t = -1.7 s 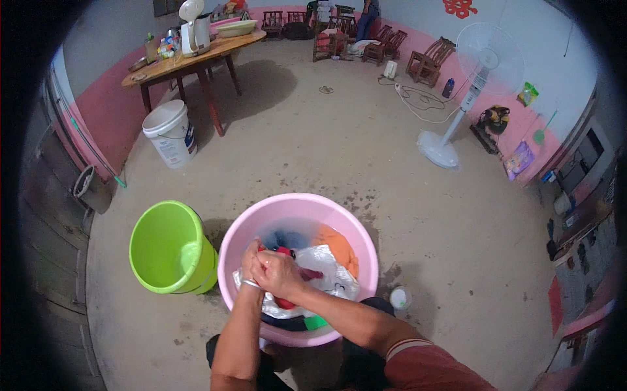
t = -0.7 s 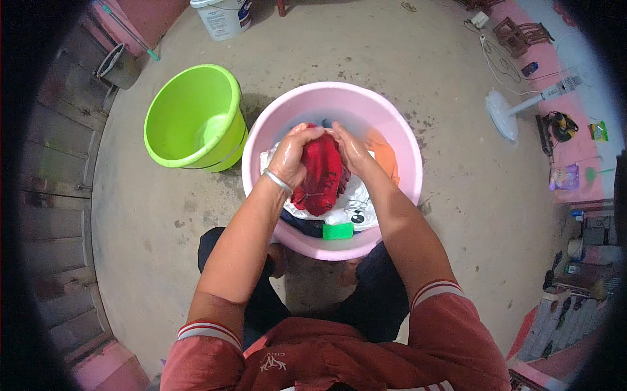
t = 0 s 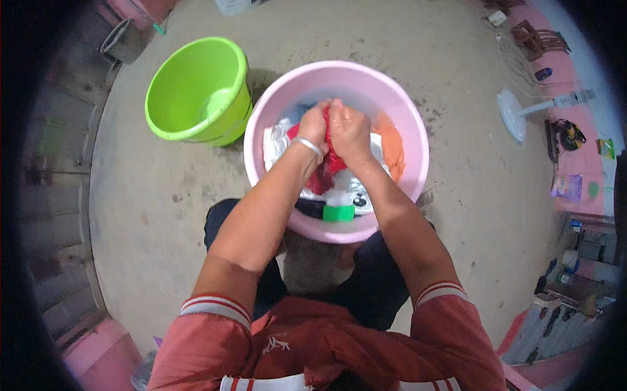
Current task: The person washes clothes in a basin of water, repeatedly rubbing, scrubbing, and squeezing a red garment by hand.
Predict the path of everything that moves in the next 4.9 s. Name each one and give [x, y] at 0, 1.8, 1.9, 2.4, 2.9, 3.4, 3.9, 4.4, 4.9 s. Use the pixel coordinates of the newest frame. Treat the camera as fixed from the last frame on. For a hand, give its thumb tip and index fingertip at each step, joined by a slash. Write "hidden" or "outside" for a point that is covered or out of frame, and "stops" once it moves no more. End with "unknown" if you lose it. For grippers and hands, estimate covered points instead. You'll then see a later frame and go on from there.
red garment: [325, 156] [329, 161] [324, 180] [348, 141] [325, 179] [341, 149] [341, 166] [338, 146] [345, 117]
left hand: [328, 98]/[339, 104] [313, 102]/[322, 111] [341, 115]/[345, 121] [322, 94]/[337, 99] [335, 94]/[345, 107] [332, 101]/[338, 103] [328, 101]/[346, 105] [353, 103]/[348, 106] [299, 99]/[318, 103]
right hand: [336, 98]/[334, 116] [331, 109]/[329, 119] [327, 110]/[330, 117] [356, 102]/[349, 109] [337, 96]/[336, 116] [366, 132]/[358, 122] [344, 101]/[340, 115] [349, 143]/[347, 140] [312, 113]/[317, 117]

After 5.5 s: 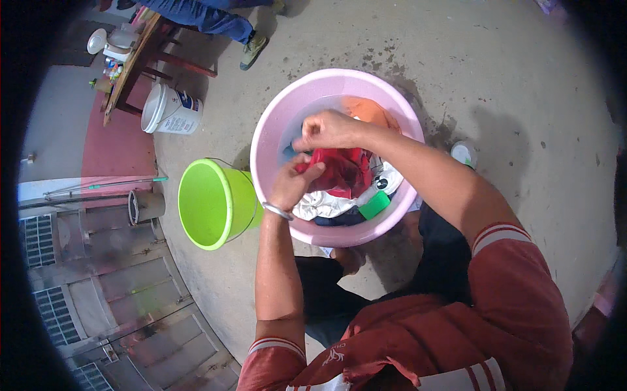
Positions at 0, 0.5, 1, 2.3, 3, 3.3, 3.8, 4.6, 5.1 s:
red garment: [340, 170] [331, 160] [346, 166] [336, 147] [339, 163] [332, 162] [339, 144] [326, 146] [342, 163]
left hand: [321, 157]/[320, 157] [271, 140]/[281, 134] [290, 147]/[302, 144] [294, 134]/[309, 130] [299, 132]/[309, 130] [298, 132]/[309, 128] [297, 134]/[306, 131] [292, 138]/[303, 130] [314, 134]/[311, 140]
right hand: [305, 140]/[314, 136] [312, 134]/[301, 121] [285, 166]/[285, 154] [284, 156]/[289, 154] [300, 144]/[304, 141] [291, 128]/[295, 129] [299, 146]/[302, 143] [290, 149]/[295, 148] [333, 117]/[334, 113]

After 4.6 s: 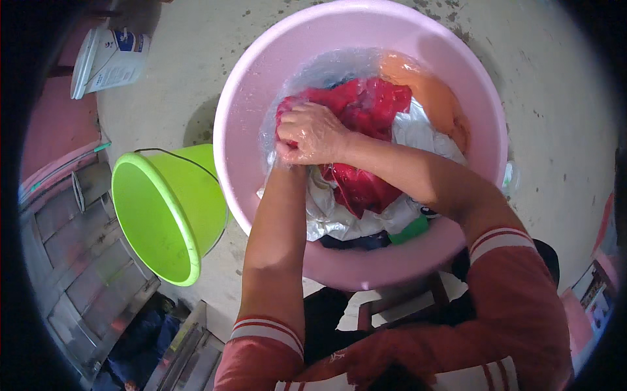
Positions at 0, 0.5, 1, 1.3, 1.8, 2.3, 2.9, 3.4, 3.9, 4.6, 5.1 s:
red garment: [361, 127] [371, 148] [365, 146] [365, 135] [352, 148] [348, 138] [357, 159] [363, 146] [366, 133] [359, 137] [358, 154]
left hand: [301, 100]/[320, 89] [335, 95]/[325, 100] [302, 91]/[327, 84] [292, 104]/[319, 102] [277, 123]/[293, 108] [289, 111]/[306, 102] [291, 105]/[314, 103] [316, 97]/[335, 88] [292, 108]/[303, 95] [304, 110]/[306, 106] [313, 103]/[332, 97]
right hand: [299, 125]/[307, 122] [371, 76]/[372, 69] [326, 62]/[335, 66] [306, 143]/[312, 138] [347, 116]/[345, 97] [271, 155]/[281, 154] [317, 107]/[315, 103] [325, 62]/[332, 60] [277, 151]/[289, 147] [350, 65]/[352, 63] [323, 79]/[328, 83]

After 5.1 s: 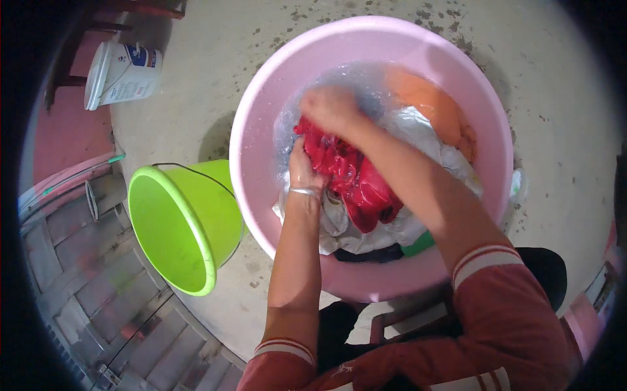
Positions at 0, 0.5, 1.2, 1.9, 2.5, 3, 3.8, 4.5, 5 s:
red garment: [351, 174] [347, 158] [342, 158] [342, 160] [311, 148] [295, 135] [382, 125] [353, 128] [337, 127]
left hand: [301, 126]/[320, 119] [285, 128]/[301, 120] [296, 146]/[283, 143] [282, 125]/[304, 115] [242, 94]/[261, 97] [162, 42]/[188, 43] [351, 184]/[339, 191] [347, 140]/[327, 131] [305, 165]/[303, 164]
right hand: [309, 102]/[315, 105] [280, 150]/[295, 149] [322, 105]/[328, 97] [305, 97]/[312, 95] [331, 169]/[335, 109] [338, 133]/[330, 132] [403, 143]/[404, 140] [358, 54]/[341, 61] [335, 120]/[343, 104]

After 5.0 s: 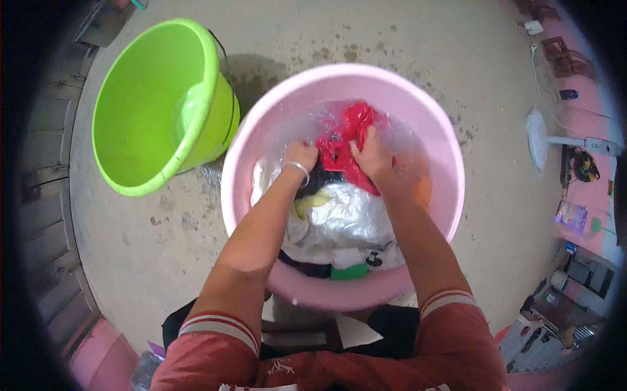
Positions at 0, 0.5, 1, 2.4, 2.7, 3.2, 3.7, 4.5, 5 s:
red garment: [349, 142] [358, 157] [343, 131] [337, 140] [360, 153] [377, 156] [359, 142] [360, 152] [377, 160]
left hand: [303, 147]/[299, 146] [336, 110]/[374, 124] [330, 120]/[325, 116] [330, 112]/[329, 117] [351, 116]/[369, 123] [375, 181]/[371, 173] [343, 106]/[365, 118] [324, 119]/[331, 118] [345, 122]/[359, 128]
right hand: [351, 136]/[364, 131] [324, 184]/[335, 174] [372, 123]/[378, 109] [349, 138]/[352, 134] [368, 124]/[369, 132] [385, 142]/[390, 138] [364, 163]/[363, 153] [385, 144]/[391, 139] [341, 116]/[346, 124]

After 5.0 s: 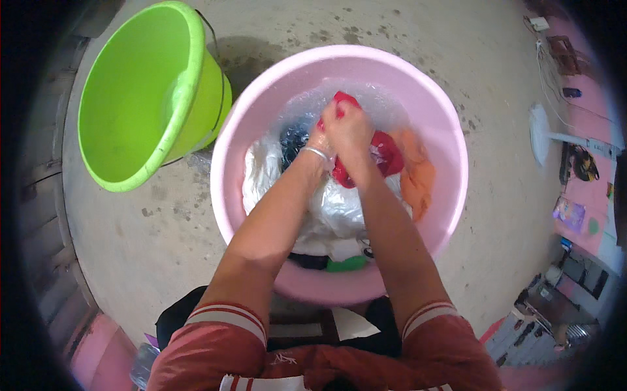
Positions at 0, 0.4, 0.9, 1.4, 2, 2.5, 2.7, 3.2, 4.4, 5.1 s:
red garment: [370, 149] [341, 155] [356, 143] [358, 145] [369, 140] [341, 152] [358, 120] [403, 87] [352, 113] [535, 242]
left hand: [336, 109]/[351, 115] [320, 106]/[333, 109] [328, 105]/[344, 110] [340, 105]/[351, 113] [346, 127]/[343, 105] [320, 112]/[319, 110] [322, 78]/[328, 78] outside [328, 134]/[320, 125] [594, 184]/[590, 132]
right hand: [333, 103]/[337, 111] [326, 116]/[328, 107] [378, 99]/[376, 99] [358, 89]/[359, 96] [383, 101]/[388, 99] [361, 114]/[362, 109] [396, 111]/[400, 103] [498, 59]/[484, 50] [365, 136]/[367, 131] unknown

